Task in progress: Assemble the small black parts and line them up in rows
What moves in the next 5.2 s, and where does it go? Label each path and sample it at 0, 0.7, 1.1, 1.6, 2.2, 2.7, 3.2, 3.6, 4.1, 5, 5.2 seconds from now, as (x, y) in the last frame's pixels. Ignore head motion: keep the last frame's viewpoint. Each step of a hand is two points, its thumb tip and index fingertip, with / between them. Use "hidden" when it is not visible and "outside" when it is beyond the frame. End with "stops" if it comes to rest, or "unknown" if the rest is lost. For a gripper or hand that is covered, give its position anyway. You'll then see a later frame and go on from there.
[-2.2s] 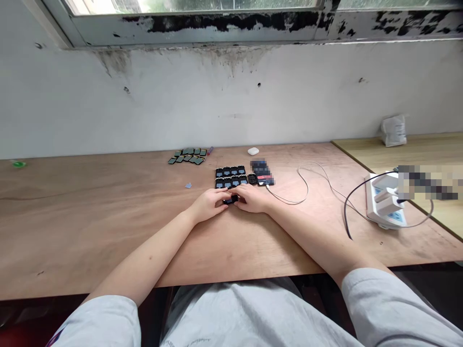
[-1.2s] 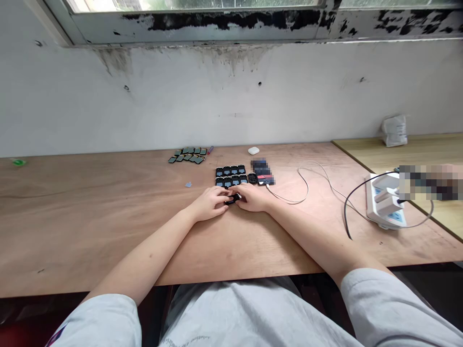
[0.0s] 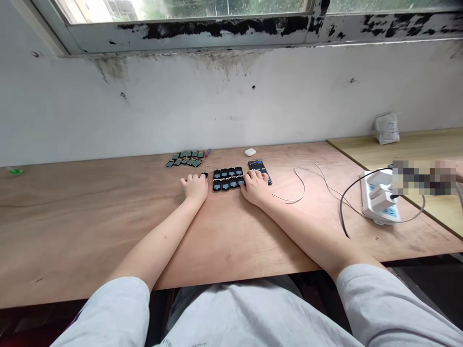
small black plastic shell: (205, 175) (215, 174) stops
small light blue insert: (186, 188) (186, 188) (186, 188) (187, 188) (200, 187) (223, 197) hidden hidden hidden hidden hidden
left hand: (205, 179)/(205, 180) (217, 181)/(215, 177) (213, 182)/(212, 176) (184, 189)/(183, 189) (202, 190)/(202, 187) (221, 200)/(224, 198) (221, 205)/(227, 203) stops
right hand: (242, 184)/(242, 180) (237, 188)/(244, 179) (237, 189)/(244, 179) (229, 200)/(233, 198) (231, 204)/(224, 202) (232, 204)/(226, 200) (232, 203)/(224, 194) stops

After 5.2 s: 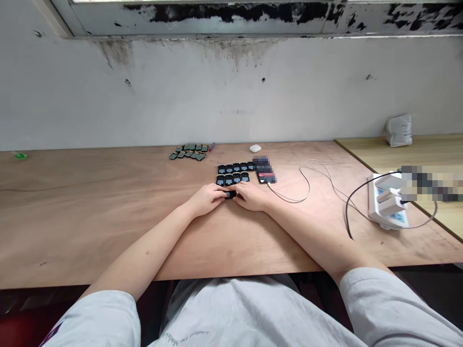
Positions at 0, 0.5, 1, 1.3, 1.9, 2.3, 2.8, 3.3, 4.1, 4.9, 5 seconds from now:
small black plastic shell: (229, 179) (229, 179) (229, 179) (229, 179) (229, 179) (231, 178) (237, 178) stops
small black plastic shell: (237, 178) (237, 178) (237, 178) (237, 178) (237, 178) (239, 177) (245, 176) stops
small black plastic shell: (231, 194) (232, 194) (233, 193) (232, 194) (207, 177) (215, 179) (221, 180) stops
left hand: (224, 199)/(230, 198) (225, 199)/(231, 198) (227, 199)/(232, 199) (227, 199)/(231, 198) (207, 182)/(205, 182) (214, 186)/(215, 182) (217, 190)/(221, 183) (219, 192)/(222, 183) (218, 191)/(220, 181) (216, 188)/(212, 177) (216, 188)/(211, 178)

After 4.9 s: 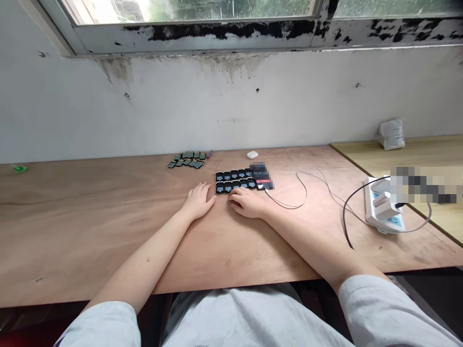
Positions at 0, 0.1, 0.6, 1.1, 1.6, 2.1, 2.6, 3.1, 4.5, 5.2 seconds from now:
small black plastic shell: (248, 173) (248, 173) (248, 173) (248, 173) (248, 173) (248, 173) (248, 173) (248, 173) (235, 200) (197, 185)
right hand: (233, 205)/(228, 203) (233, 205)/(228, 203) (234, 203)/(231, 202) (246, 183)/(245, 180) (280, 174)/(276, 174) (277, 175)/(275, 174) (278, 174)/(275, 175) (264, 177)/(257, 170) (236, 204)/(236, 206) (233, 208)/(227, 207)

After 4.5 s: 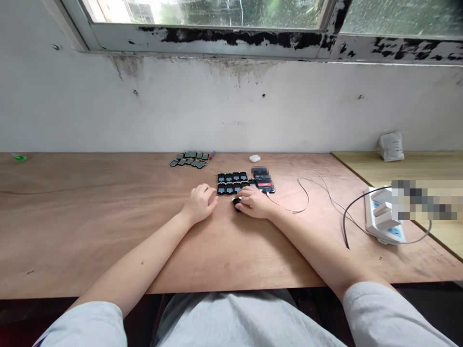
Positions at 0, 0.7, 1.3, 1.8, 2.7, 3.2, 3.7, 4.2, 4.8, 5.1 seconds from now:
small black plastic shell: (243, 176) (243, 176) (243, 176) (243, 176) (243, 176) (243, 176) (243, 176) (243, 176) (252, 171) (251, 172)
small black plastic shell: (237, 201) (199, 185) (207, 182) (222, 177) stops
small black plastic shell: (252, 183) (252, 183) (252, 183) (246, 192) (234, 210) (224, 206) (219, 196) (215, 188) (222, 188) (221, 188)
left hand: (217, 199)/(217, 194) (195, 183)/(196, 186) (208, 185)/(207, 186) (219, 179)/(217, 177) (222, 190)/(221, 180) (226, 207)/(226, 207) unknown
right hand: (237, 205)/(237, 207) (234, 209)/(228, 208) (234, 208)/(229, 209) (246, 189)/(247, 186) (229, 214)/(229, 211) (233, 209)/(225, 204) (234, 208)/(228, 205) (235, 207)/(228, 205) (240, 186)/(244, 180) (238, 186)/(243, 178)

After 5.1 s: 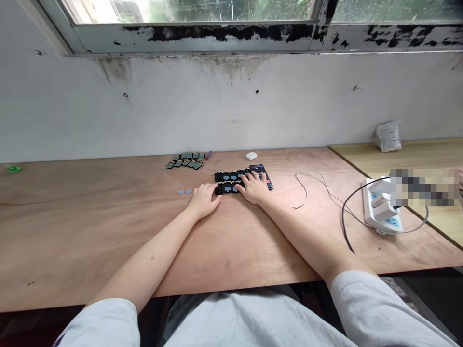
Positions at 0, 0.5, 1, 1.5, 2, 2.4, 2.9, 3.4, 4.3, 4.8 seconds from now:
small black plastic shell: (247, 172) (240, 183) (232, 196) (222, 211) (193, 183) (187, 184) (193, 184) (191, 182) (210, 177) (218, 177)
left hand: (220, 196)/(220, 186) (217, 195)/(216, 188) (220, 201)/(223, 199) (228, 213)/(229, 206) (189, 179)/(191, 183) (185, 177)/(182, 184) (189, 179)/(184, 184) (195, 185)/(188, 187) (213, 184)/(213, 185) (219, 185)/(221, 177)
right hand: (236, 185)/(241, 177) (239, 190)/(243, 185) (230, 212)/(234, 212) (231, 215)/(225, 209) (236, 207)/(227, 201) (236, 206)/(229, 204) (236, 206)/(229, 205) (236, 206)/(230, 205) (235, 207)/(230, 206) (245, 187)/(246, 186)

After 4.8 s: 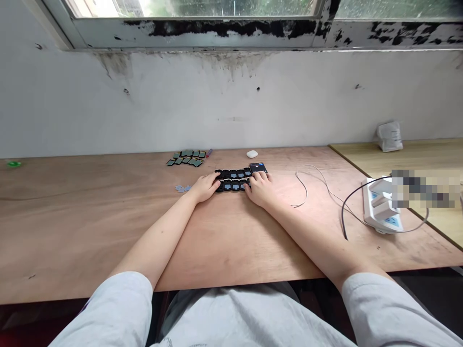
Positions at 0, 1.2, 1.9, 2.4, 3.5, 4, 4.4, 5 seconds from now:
small black plastic shell: (247, 173) (247, 173) (247, 173) (247, 173) hidden hidden (221, 207) (189, 182)
small black plastic shell: hidden (200, 183) (209, 185) (215, 186) (218, 186) stops
left hand: (219, 183)/(221, 175) (201, 184)/(202, 185) (212, 191)/(212, 188) (216, 193)/(216, 184) (213, 194)/(216, 190) (212, 196)/(216, 194) (226, 214)/(229, 198) (183, 179)/(187, 182)
right hand: (245, 184)/(246, 183) (229, 210)/(223, 204) (230, 210)/(225, 207) (230, 206)/(229, 205) (240, 188)/(243, 181) (234, 203)/(238, 206) (231, 210)/(224, 206) (235, 205)/(228, 202)

